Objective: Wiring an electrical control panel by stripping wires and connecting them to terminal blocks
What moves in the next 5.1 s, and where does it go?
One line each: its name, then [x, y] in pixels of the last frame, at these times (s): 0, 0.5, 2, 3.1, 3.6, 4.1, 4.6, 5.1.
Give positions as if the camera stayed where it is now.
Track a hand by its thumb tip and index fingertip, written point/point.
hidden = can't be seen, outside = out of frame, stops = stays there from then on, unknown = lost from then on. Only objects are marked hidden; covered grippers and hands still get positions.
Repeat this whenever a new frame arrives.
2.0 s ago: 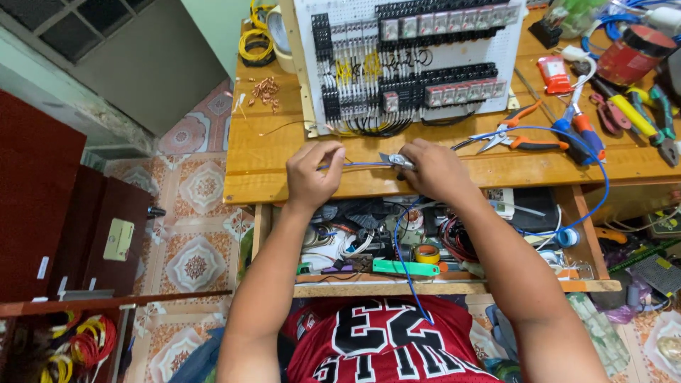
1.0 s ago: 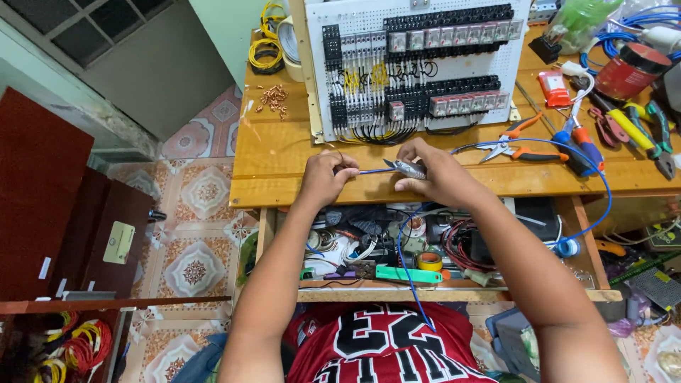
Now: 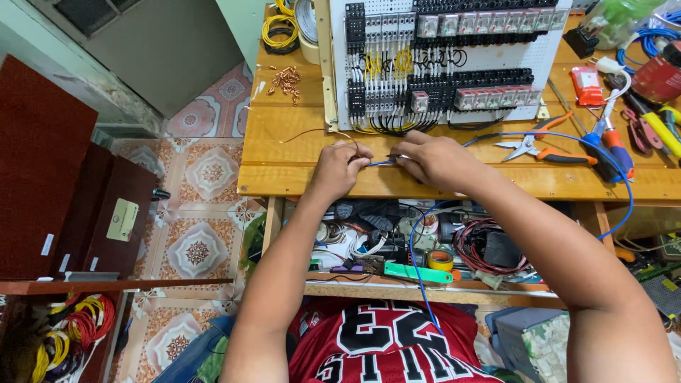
blue wire with stripped copper end: [475, 139] [478, 144] [466, 151] [474, 149] stops
silver utility knife: [404, 157] [401, 160] [404, 174] [426, 161] [428, 162] [406, 175] stops
right hand: [398, 163]/[399, 157] [396, 162]/[397, 159] [382, 166]/[386, 164] stops

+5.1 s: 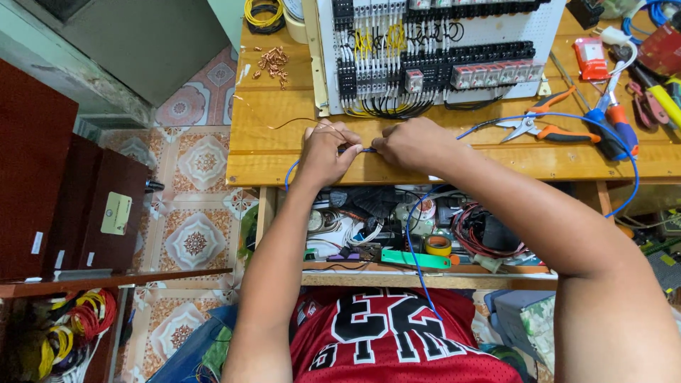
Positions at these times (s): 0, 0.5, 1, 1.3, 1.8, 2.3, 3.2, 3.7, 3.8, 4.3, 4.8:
silver utility knife: [404, 163] [442, 154] [485, 158] [489, 168] stops
left hand: [358, 151]/[362, 146] [359, 150]/[362, 145] [371, 154]/[371, 147] stops
right hand: [381, 153]/[386, 151] [387, 155]/[392, 152] [392, 155]/[392, 153] [393, 155]/[391, 151] [394, 159]/[391, 153] [398, 157]/[392, 152] [405, 159]/[399, 152] [403, 163]/[400, 154] [404, 163]/[400, 154] [404, 163]/[400, 156] [413, 161]/[409, 153]

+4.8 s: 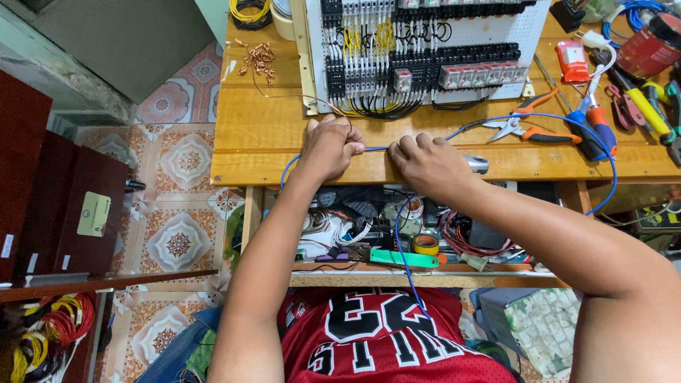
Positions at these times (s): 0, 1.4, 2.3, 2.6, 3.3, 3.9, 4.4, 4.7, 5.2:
blue wire with stripped copper end: [454, 134] [494, 118] [536, 105] [494, 105] [492, 121] [481, 143] [504, 139] [514, 134] [510, 137]
left hand: [361, 147]/[360, 147] [380, 138]/[381, 135] [383, 146]/[386, 131] [378, 141]/[373, 136] [360, 135]/[356, 133] [346, 133]/[338, 134] [318, 118]/[308, 120] [331, 128]/[322, 131] [334, 139]/[332, 132]
right hand: [402, 158]/[397, 150] [427, 93]/[410, 144] [488, 36]/[476, 103] [392, 77]/[372, 100] [409, 131]/[411, 122] [395, 159]/[402, 157] [419, 144]/[420, 137] [432, 130]/[432, 128] [433, 142]/[431, 138]

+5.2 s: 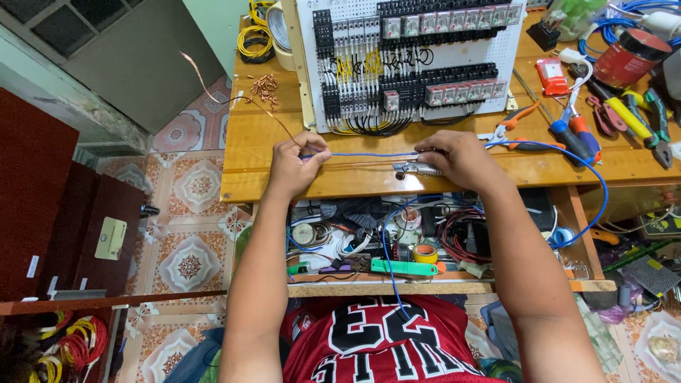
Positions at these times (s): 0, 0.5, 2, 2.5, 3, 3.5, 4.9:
blue wire with stripped copper end: [490, 145] [500, 140] [456, 129] [445, 127] [441, 131] [443, 141] [432, 145]
silver utility knife: [424, 168] [424, 168] [432, 170] [385, 151] [373, 153] [370, 158] [356, 170]
left hand: [329, 154]/[327, 147] [327, 147]/[320, 137] [337, 165]/[336, 157] [339, 167]/[338, 161] [338, 168]/[337, 163] [328, 156]/[330, 148] [320, 159]/[321, 149]
right hand: [420, 153]/[418, 149] [434, 150]/[428, 149] [435, 181]/[432, 159] [387, 162]/[379, 143] [377, 164]/[375, 151] [372, 169]/[370, 155] [339, 162]/[340, 156]

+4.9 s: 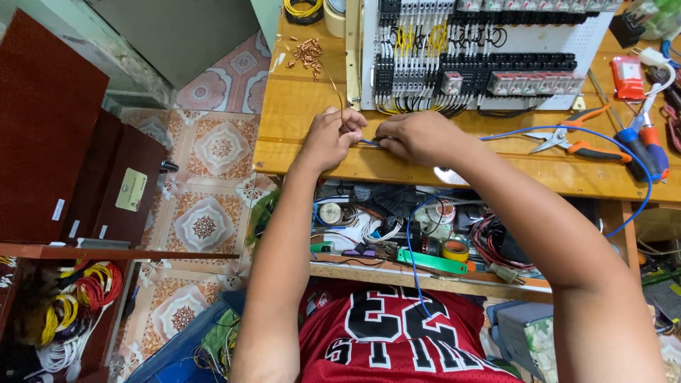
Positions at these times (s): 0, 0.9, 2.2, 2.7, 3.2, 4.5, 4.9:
blue wire with stripped copper end: [486, 138] [478, 139] [491, 137] [487, 138] [488, 138] [529, 147] [530, 155]
silver utility knife: [413, 157] [409, 160] [393, 151] [398, 150] [400, 148] [461, 147] [462, 144]
left hand: [359, 138]/[363, 127] [362, 136]/[362, 121] [359, 124]/[351, 125] [358, 120]/[356, 123] [359, 123]/[354, 126] [352, 118]/[348, 116] [352, 122]/[348, 119]
right hand: [382, 144]/[382, 137] [377, 145]/[377, 137] [365, 135]/[364, 120] [376, 130]/[375, 114] [378, 130]/[382, 113] [451, 156]/[461, 148] [450, 153]/[462, 148]

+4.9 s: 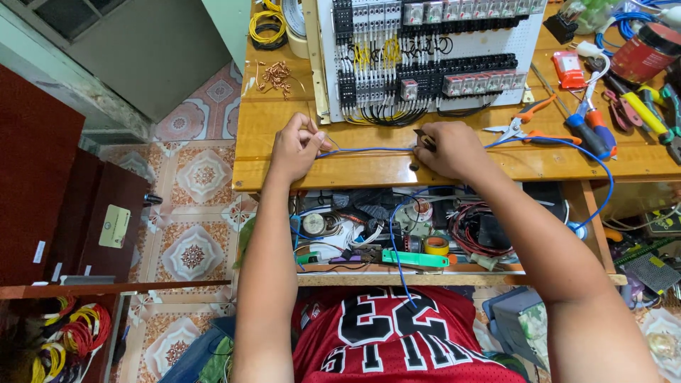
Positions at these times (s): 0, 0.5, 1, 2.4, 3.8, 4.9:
blue wire with stripped copper end: [490, 146] [492, 143] [491, 134] [446, 143] [454, 141] [442, 132]
silver utility knife: [430, 144] [434, 142] [429, 138] [383, 164] [423, 159] [423, 159]
left hand: [323, 134]/[319, 132] [333, 151]/[326, 135] [332, 149]/[334, 139] [331, 144]/[334, 139] [332, 140]/[332, 142] [302, 139]/[296, 139]
right hand: [419, 153]/[429, 147] [419, 153]/[425, 147] [412, 153]/[421, 142] [357, 156]/[359, 153] [359, 155]/[357, 155] [354, 166]/[351, 165]

